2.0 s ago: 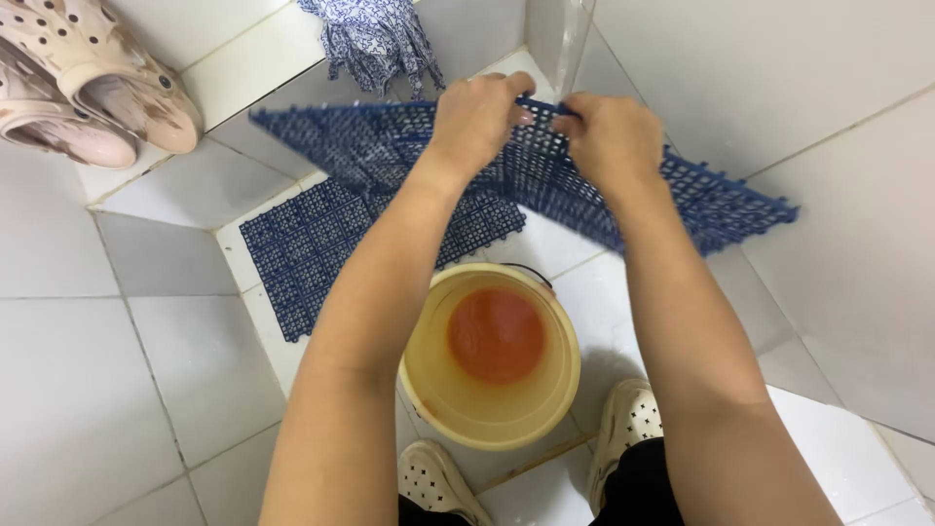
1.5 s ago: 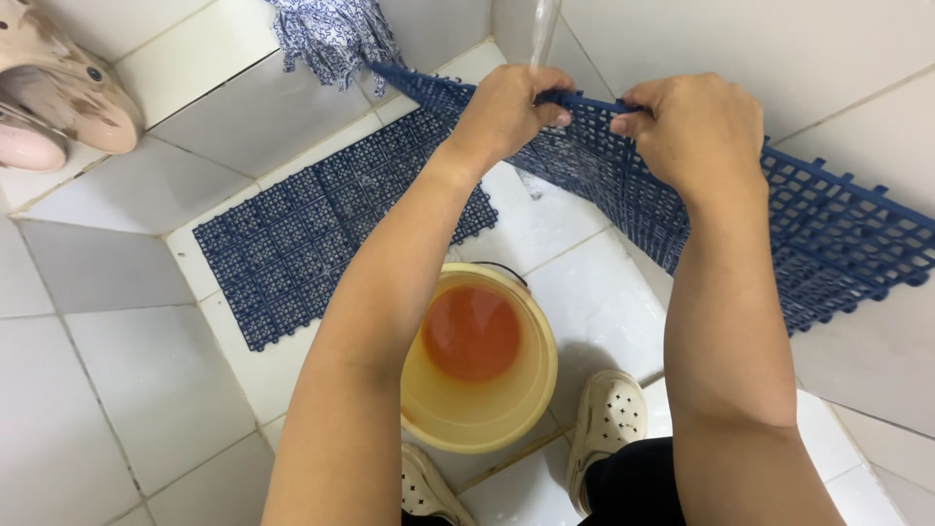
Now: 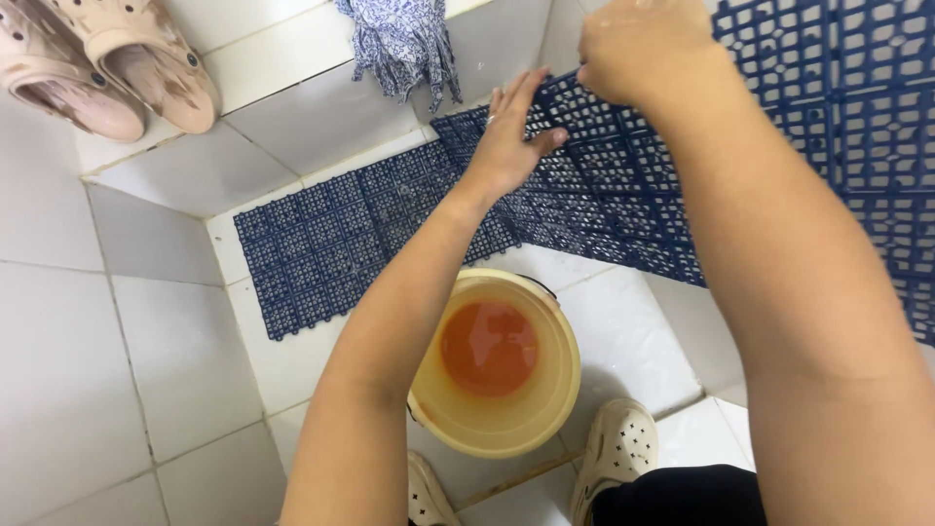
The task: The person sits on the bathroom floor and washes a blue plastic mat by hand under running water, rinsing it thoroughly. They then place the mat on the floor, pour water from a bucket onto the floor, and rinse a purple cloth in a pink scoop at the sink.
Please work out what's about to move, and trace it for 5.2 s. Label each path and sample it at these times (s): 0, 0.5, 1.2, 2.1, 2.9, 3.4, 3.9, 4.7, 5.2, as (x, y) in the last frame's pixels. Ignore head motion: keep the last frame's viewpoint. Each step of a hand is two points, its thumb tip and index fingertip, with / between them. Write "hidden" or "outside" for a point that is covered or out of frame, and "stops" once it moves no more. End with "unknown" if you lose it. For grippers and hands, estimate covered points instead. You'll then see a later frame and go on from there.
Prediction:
blue plastic grid mat: (657, 168) (727, 170) (681, 177) (634, 96) (514, 106) (416, 114) (485, 122) (537, 173) (525, 186)
left hand: (565, 134)/(542, 62) (594, 157)/(570, 123) (588, 140)/(533, 92) (575, 19)/outside (375, 26)/(370, 8) (571, 76)/(597, 42) (455, 57)/(471, 40) (483, 153)/(487, 125) (544, 136)/(560, 134)
right hand: (589, 73)/(602, 55) (704, 8)/(731, 28) (628, 66)/(637, 49) (500, 144)/(481, 113) (621, 94)/(634, 62) (552, 83)/(550, 60) (586, 158)/(596, 127) (612, 172)/(610, 146) (585, 168)/(588, 135)

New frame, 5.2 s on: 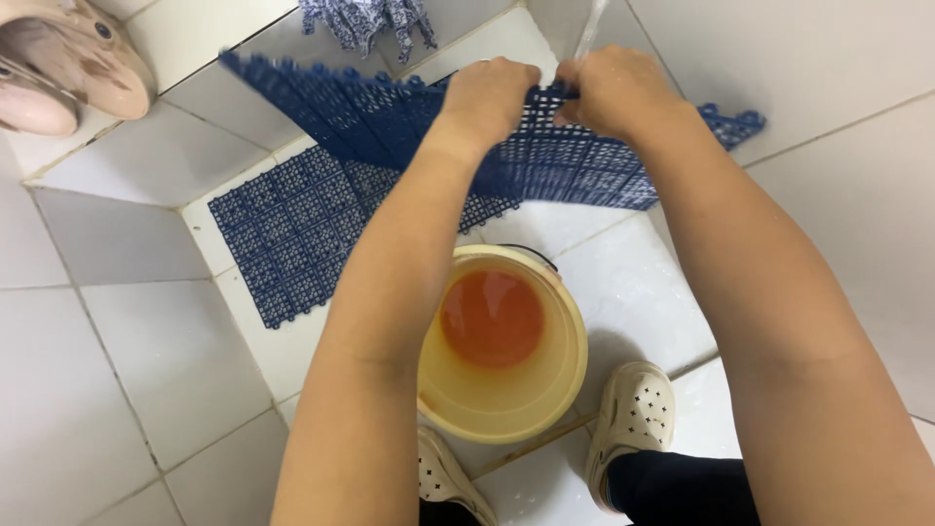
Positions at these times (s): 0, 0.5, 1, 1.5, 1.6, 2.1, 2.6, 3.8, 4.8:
blue plastic grid mat: (497, 149) (469, 165) (392, 204) (373, 185) (375, 181) (361, 193) (386, 174) (354, 192) (362, 180)
left hand: (513, 92)/(530, 87) (483, 127)/(495, 117) (417, 147)/(443, 124) (364, 142)/(392, 115) (362, 150)/(383, 117) (362, 152)/(373, 113) (379, 129)/(400, 99) (329, 158)/(339, 120) (333, 146)/(342, 111)
right hand: (559, 123)/(561, 86) (544, 117)/(540, 90) (549, 108)/(550, 76) (557, 62)/(561, 13) (553, 68)/(556, 32) (552, 31)/(544, 10) (594, 17)/outside (563, 119)/(557, 104) (576, 108)/(565, 78)

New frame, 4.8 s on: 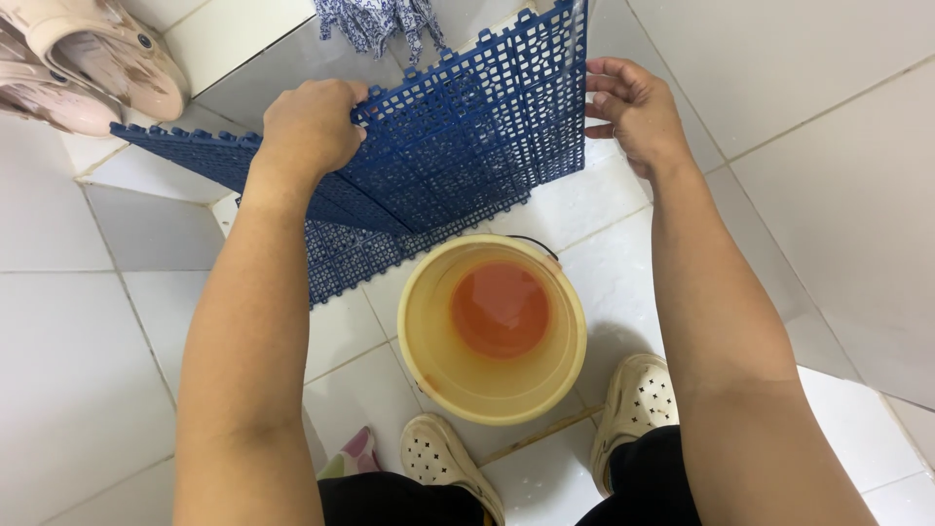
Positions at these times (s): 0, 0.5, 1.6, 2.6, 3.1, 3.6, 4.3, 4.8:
blue plastic grid mat: (383, 168) (394, 163) (420, 163) (455, 159) (456, 153) (444, 148) (431, 140) (456, 149)
left hand: (356, 134)/(364, 100) (376, 120)/(380, 91) (418, 110)/(429, 76) (461, 97)/(485, 79) (460, 88)/(483, 71) (434, 88)/(458, 66) (420, 78)/(448, 60) (466, 86)/(490, 68)
right hand: (598, 97)/(588, 66) (616, 94)/(610, 55) (629, 94)/(634, 57) (641, 105)/(667, 73) (640, 101)/(675, 51) (623, 108)/(660, 47) (617, 101)/(656, 51) (630, 132)/(665, 98)

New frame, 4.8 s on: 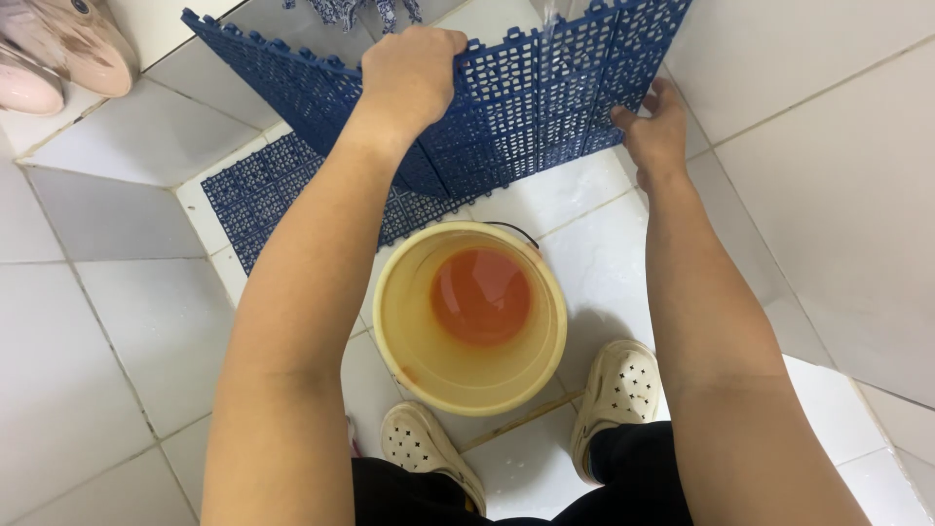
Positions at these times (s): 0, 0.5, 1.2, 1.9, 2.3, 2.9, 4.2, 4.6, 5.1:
blue plastic grid mat: (431, 134) (428, 131) (510, 103) (505, 107) (416, 124) (479, 142) (463, 101) (541, 43) (598, 27)
left hand: (438, 67)/(464, 46) (431, 65)/(455, 51) (517, 33)/(541, 17) (529, 45)/(567, 8) (418, 77)/(428, 49) (472, 197)/(493, 156) (489, 199)/(502, 153) (578, 107)/(565, 66) outside
right hand: (614, 113)/(649, 77) (622, 121)/(647, 124) (698, 145)/(712, 166) (712, 131)/(731, 126) (607, 90)/(667, 22) (613, 80)/(620, 40) outside outside outside

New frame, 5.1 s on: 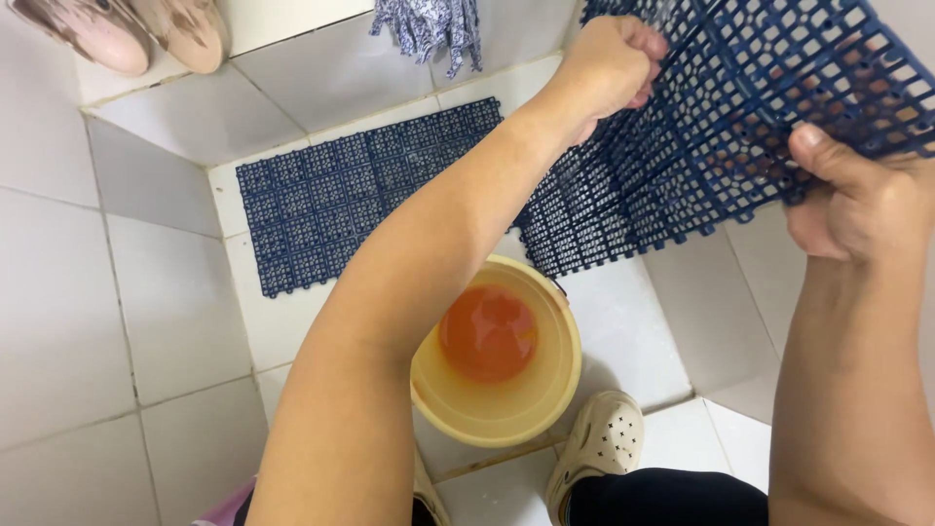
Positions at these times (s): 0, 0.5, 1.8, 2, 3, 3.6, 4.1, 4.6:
blue plastic grid mat: (657, 139) (660, 150) (680, 160) (679, 159) (635, 124) (656, 142) (637, 144) (548, 100)
left hand: (645, 60)/(669, 53) (672, 60)/(679, 50) (647, 68)/(637, 51) (652, 55)/(641, 43) (619, 19)/(618, 43) (675, 76)/(692, 51) (633, 89)/(646, 70) (501, 131)/(537, 72)
right hand: (795, 139)/(830, 82) (830, 156)/(841, 101) (892, 173)/(871, 120) (879, 162)/(861, 105) (867, 49)/(850, 48) (805, 104)/(848, 60) (797, 94)/(840, 58) (777, 65)/(746, 40)

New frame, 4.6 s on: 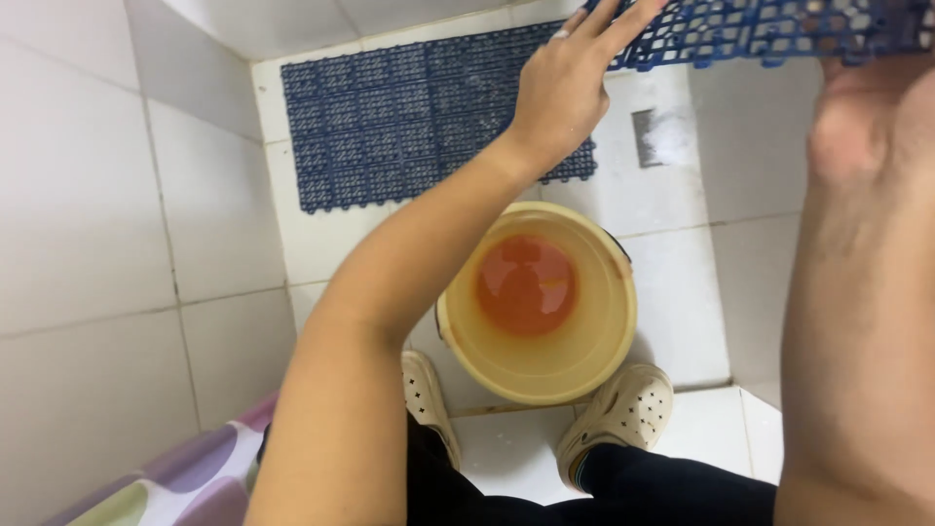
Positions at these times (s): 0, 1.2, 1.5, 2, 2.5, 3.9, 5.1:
blue plastic grid mat: (643, 29) (170, 127) (235, 169) (78, 251) (115, 232) (97, 217) (97, 217)
blue plastic grid mat: (434, 114) (434, 114) (434, 114) (434, 114) (434, 114) (335, 133) (502, 116)
left hand: (584, 62)/outside (221, 186)/(214, 141) (238, 261)/(240, 226) (97, 250)/(71, 228) (97, 221)/(79, 199) (360, 206)/(349, 192) (510, 154)/(506, 132)
right hand: outside (521, 196)/(526, 174) (493, 186)/(500, 169) (453, 185)/(462, 169) (469, 189)/(476, 174) (520, 176)/(547, 151) (634, 127)/(647, 116)

